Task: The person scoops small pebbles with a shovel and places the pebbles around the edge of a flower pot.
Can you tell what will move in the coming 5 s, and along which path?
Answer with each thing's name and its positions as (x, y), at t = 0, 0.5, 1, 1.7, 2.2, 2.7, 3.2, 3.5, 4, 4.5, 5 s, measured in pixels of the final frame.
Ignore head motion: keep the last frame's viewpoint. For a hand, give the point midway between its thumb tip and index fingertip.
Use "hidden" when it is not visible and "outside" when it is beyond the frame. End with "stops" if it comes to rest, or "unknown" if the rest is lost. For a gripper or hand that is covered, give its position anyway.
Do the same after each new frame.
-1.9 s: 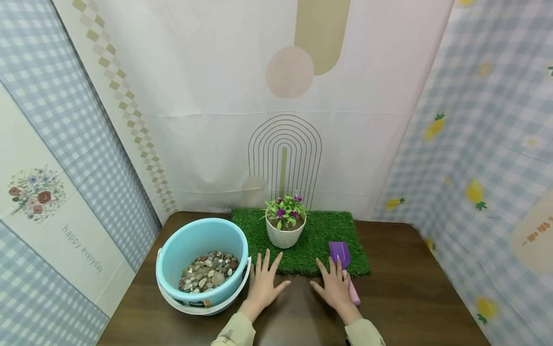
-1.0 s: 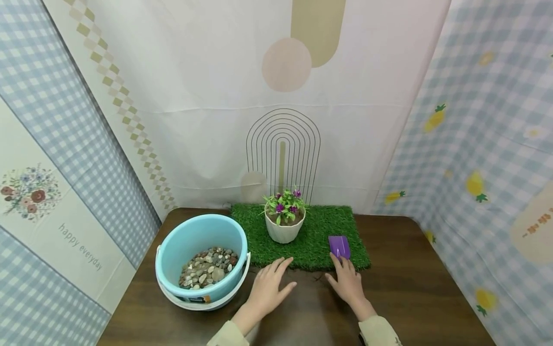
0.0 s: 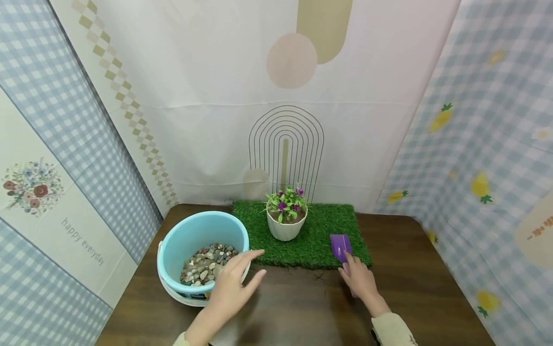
light blue plastic bucket: (204, 258) (204, 258) (204, 258) (203, 257) (203, 257) (205, 258) (218, 262) (229, 265) (250, 269) (269, 273) (284, 277)
left hand: (267, 260) (207, 249) (171, 243) (166, 244) (167, 245) (167, 246) (183, 244) (194, 245) (215, 244) (237, 241) (257, 238)

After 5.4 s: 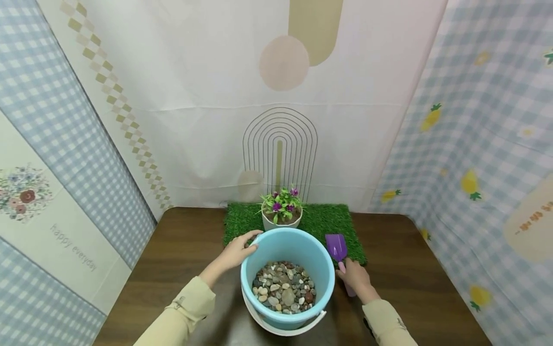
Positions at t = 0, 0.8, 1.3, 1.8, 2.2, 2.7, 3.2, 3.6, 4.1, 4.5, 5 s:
purple shovel with pink handle: (338, 252) (337, 252) (337, 252) (336, 251) (337, 247) (336, 229) (312, 219) (294, 249) (292, 266) (295, 269) (293, 277)
left hand: (262, 238) (252, 262) (252, 261) (255, 250) stops
right hand: (344, 267) (345, 270) (345, 272) (352, 268) (354, 262) (355, 242) (340, 232) (324, 250) (312, 263) (313, 263) (311, 269)

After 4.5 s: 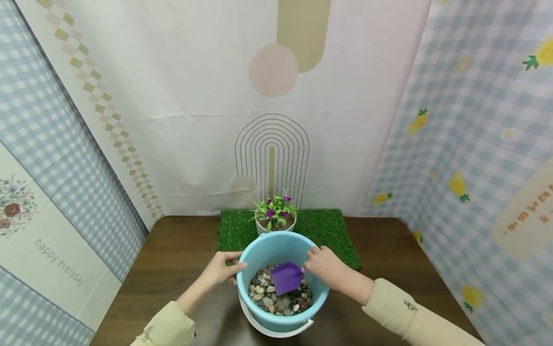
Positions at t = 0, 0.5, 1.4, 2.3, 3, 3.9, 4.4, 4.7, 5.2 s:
purple shovel with pink handle: (289, 276) (288, 283) (278, 285) (272, 272) (287, 251) (314, 225) (308, 228) (306, 226) (305, 222)
scoop of small pebbles: hidden hidden (263, 297) (253, 278) (270, 252) (297, 221) (291, 225) stops
right hand: (307, 269) (306, 275) (298, 276) (299, 266) (317, 248) (336, 227) (326, 230) (322, 228) (318, 222)

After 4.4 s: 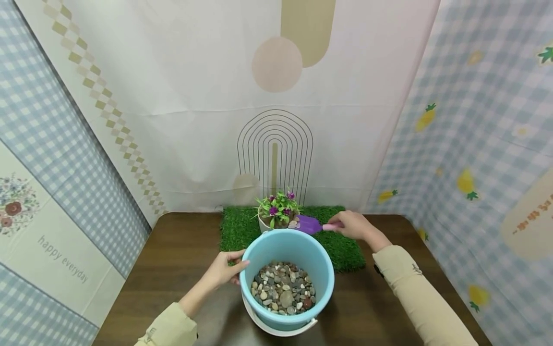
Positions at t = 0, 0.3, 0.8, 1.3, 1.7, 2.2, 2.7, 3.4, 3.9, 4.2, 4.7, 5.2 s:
purple shovel with pink handle: (311, 226) (309, 224) (308, 220) (306, 218) (304, 215) (308, 213) (315, 212) (305, 223) (296, 248) (296, 257) (293, 273) (291, 282)
right hand: (330, 229) (326, 226) (322, 220) (320, 217) (320, 214) (324, 212) (333, 212) (330, 218) (320, 242) (316, 250) (309, 264) (308, 269)

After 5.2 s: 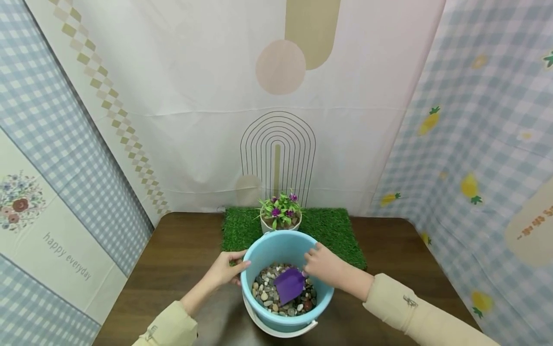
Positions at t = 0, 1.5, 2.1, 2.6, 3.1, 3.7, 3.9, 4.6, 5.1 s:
purple shovel with pink handle: (292, 284) (280, 288) (279, 286) (275, 280) (284, 265) (293, 250) (299, 244) (322, 225) (329, 225)
scoop of small pebbles: hidden (263, 298) (261, 297) (255, 290) (264, 274) (273, 256) (279, 247) (302, 224) (311, 223)
right hand: (310, 270) (298, 276) (299, 271) (298, 265) (308, 254) (320, 242) (325, 237) (348, 222) (354, 225)

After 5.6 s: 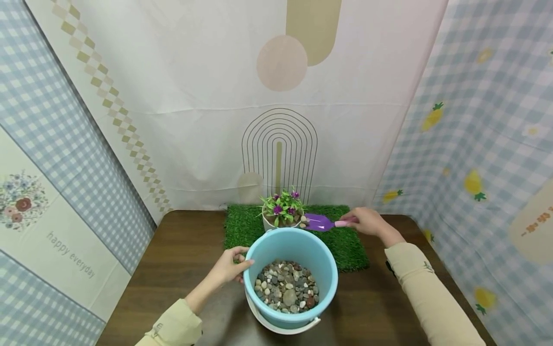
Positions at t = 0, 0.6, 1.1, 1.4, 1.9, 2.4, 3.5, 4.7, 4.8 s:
purple shovel with pink handle: (321, 223) (315, 218) (314, 214) (316, 214) (313, 212) (302, 237) (285, 270) (276, 270) (277, 268)
right hand: (343, 223) (335, 215) (329, 212) (330, 211) (334, 207) (324, 229) (300, 261) (301, 258) (302, 256)

